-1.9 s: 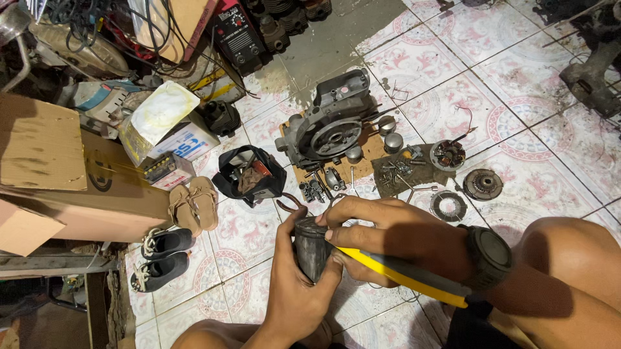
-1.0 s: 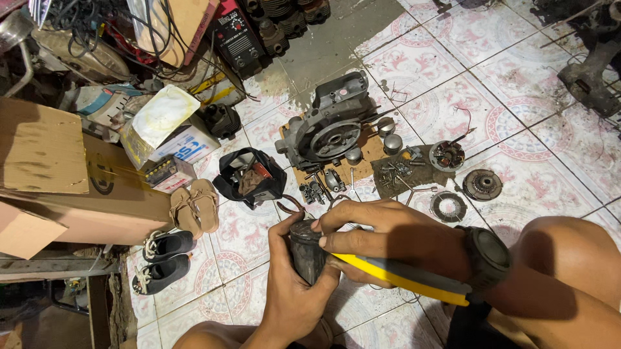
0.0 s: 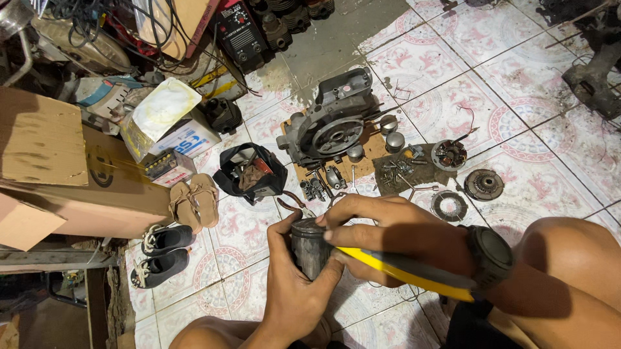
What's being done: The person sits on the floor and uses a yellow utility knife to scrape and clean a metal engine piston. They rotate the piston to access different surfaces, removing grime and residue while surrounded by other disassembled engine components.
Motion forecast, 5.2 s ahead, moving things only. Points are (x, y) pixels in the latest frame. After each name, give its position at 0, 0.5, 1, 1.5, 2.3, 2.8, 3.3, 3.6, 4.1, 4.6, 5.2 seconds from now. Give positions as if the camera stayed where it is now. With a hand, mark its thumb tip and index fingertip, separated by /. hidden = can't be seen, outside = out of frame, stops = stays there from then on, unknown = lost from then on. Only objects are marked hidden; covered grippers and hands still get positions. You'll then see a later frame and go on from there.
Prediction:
yellow utility knife: (403, 271) (393, 287) (396, 281) (396, 281) (396, 282) (393, 286) (393, 287) (392, 286) (389, 286) stops
left hand: (338, 257)/(300, 217) (337, 254)/(298, 214) (338, 257)/(301, 217) (338, 257)/(306, 216) (343, 262)/(305, 219) (339, 259)/(297, 216) (341, 262)/(300, 219) (339, 265)/(306, 221) (338, 260)/(297, 216) (348, 264)/(306, 224) (350, 264)/(308, 222)
right hand: (335, 239)/(328, 240) (334, 250)/(317, 231) (346, 262)/(323, 241) (338, 258)/(329, 242) (341, 262)/(320, 243) (342, 268)/(323, 245) (337, 269)/(327, 248) (337, 268)/(326, 245) (338, 263)/(325, 243) (334, 268)/(329, 248) (336, 264)/(323, 245)

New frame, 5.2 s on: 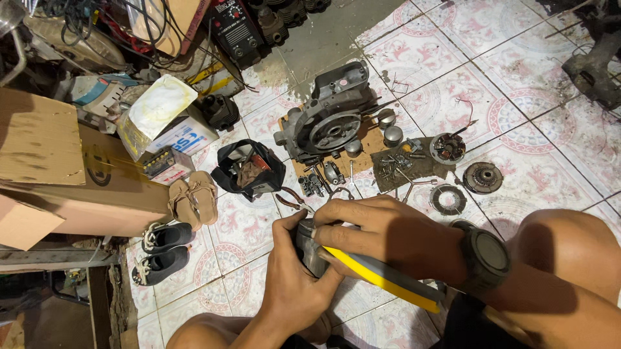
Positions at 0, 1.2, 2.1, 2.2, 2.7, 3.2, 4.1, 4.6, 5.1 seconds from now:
right hand: (330, 257)/(317, 240) (332, 259)/(329, 241) (330, 263)/(326, 240) (331, 262)/(327, 241) (329, 264)/(325, 241) (329, 260)/(327, 240) (329, 260)/(324, 240) (330, 259)/(328, 247) (332, 257)/(326, 242)

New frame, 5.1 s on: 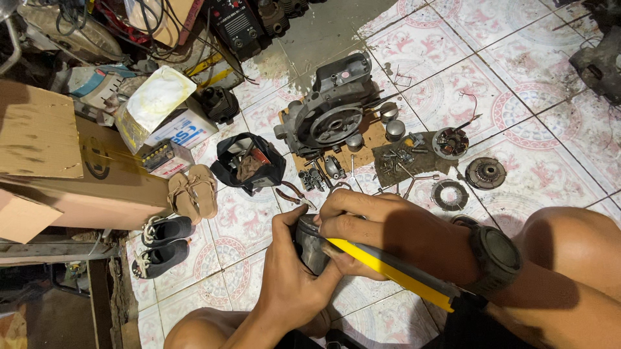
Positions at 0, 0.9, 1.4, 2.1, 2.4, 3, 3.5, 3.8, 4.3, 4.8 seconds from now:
yellow utility knife: (390, 272) (402, 280) (396, 280) (399, 281) (402, 282) (402, 277) (405, 282) (410, 288) (411, 296) (406, 298)
left hand: (347, 257)/(304, 211) (337, 257)/(312, 215) (335, 258)/(310, 215) (335, 259)/(314, 216) (334, 257)/(321, 222) (332, 253)/(315, 214) (335, 259)/(313, 214) stops
right hand: (332, 256)/(326, 240) (341, 254)/(329, 241) (331, 262)/(323, 238) (332, 262)/(325, 239) (336, 262)/(326, 238) (333, 254)/(326, 236) (337, 267)/(323, 241) (336, 273)/(324, 241) (340, 271)/(329, 243) (336, 275)/(325, 242)

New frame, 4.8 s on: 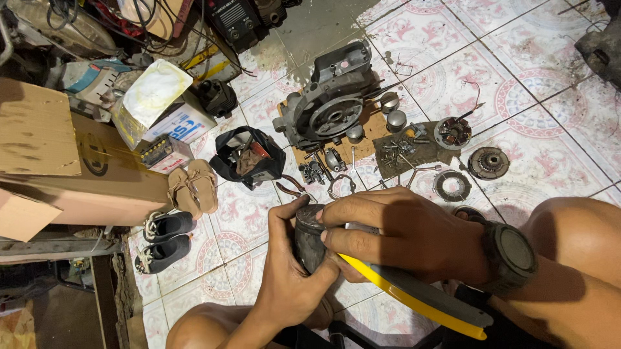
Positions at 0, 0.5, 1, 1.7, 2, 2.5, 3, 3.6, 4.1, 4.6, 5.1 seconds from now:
yellow utility knife: (411, 294) (407, 292) (402, 293) (403, 296) (399, 295) (404, 299) (398, 296) (398, 297) (393, 294) (389, 290) (393, 293)
left hand: (336, 254)/(310, 206) (331, 257)/(318, 204) (340, 253)/(313, 201) (340, 256)/(304, 202) (346, 257)/(305, 202) (344, 257)/(304, 207) (346, 257)/(301, 204) (347, 260)/(298, 207) (348, 260)/(299, 205) (354, 259)/(304, 205) (344, 256)/(299, 205)
right hand: (339, 271)/(327, 238) (338, 268)/(327, 235) (347, 271)/(323, 239) (335, 271)/(324, 239) (335, 257)/(323, 241) (332, 273)/(326, 241) (333, 255)/(324, 241) (337, 270)/(320, 240) (332, 261)/(321, 240) (325, 259)/(318, 238) (330, 262)/(318, 236)

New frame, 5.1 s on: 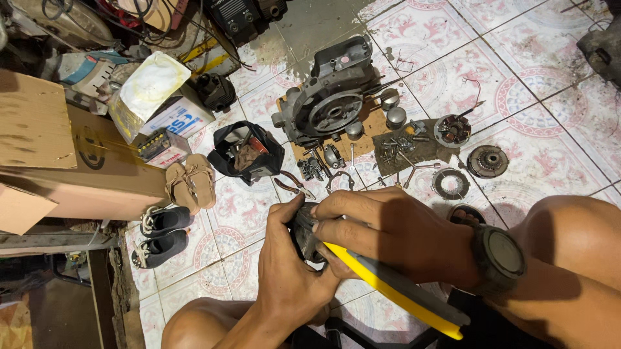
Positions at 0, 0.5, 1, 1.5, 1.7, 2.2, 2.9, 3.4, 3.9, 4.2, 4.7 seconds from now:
metal engine piston: (306, 233) (304, 231) (303, 231) (306, 228) (294, 223) (300, 225) (313, 240) (319, 260) (326, 247) (324, 251) (322, 246)
yellow utility knife: (392, 289) (399, 294) (400, 298) (404, 289) (395, 265) (408, 255) (432, 266) (410, 257) (380, 243) (379, 247) (397, 242)
left hand: (342, 252)/(297, 199) (341, 253)/(285, 198) (347, 254)/(275, 198) (343, 246)/(281, 189) (317, 233)/(261, 185) (314, 239)/(278, 188) (331, 265)/(286, 196) (348, 303)/(295, 220) (347, 239)/(332, 204) (354, 231)/(350, 219) (336, 256)/(335, 200)
right hand: (328, 258)/(317, 231) (329, 267)/(323, 232) (337, 249)/(322, 239) (333, 256)/(325, 230) (344, 225)/(336, 205) (335, 231)/(331, 202) (351, 246)/(343, 209) (344, 248)/(340, 218) (337, 240)/(330, 217) (332, 242)/(329, 213) (337, 222)/(333, 201)

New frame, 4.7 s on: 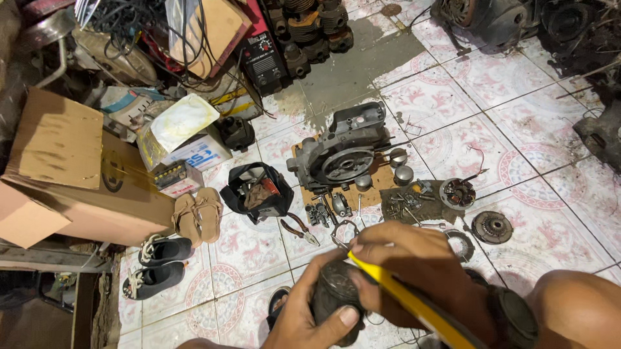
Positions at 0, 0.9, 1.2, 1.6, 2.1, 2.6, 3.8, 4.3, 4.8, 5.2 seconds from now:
metal engine piston: (337, 299) (341, 240) (335, 230) (332, 234) (326, 247) (320, 249) stops
yellow utility knife: (412, 302) (455, 255) (467, 234) (427, 232) (403, 262) (397, 279) (404, 282) (398, 280) (395, 278) (392, 285)
left hand: (352, 310)/(350, 253) (357, 268)/(353, 214) (350, 254)/(353, 196) (351, 264)/(338, 205) (344, 271)/(340, 223) (338, 268)/(335, 225) (348, 255)/(333, 218) (345, 250)/(330, 217) stops
right hand: (356, 276)/(354, 256) (390, 239)/(389, 225) (407, 223)/(406, 213) (365, 229)/(364, 217) (339, 255)/(336, 238) (332, 270)/(330, 257) (342, 255)/(352, 245) (338, 253)/(345, 238) stops

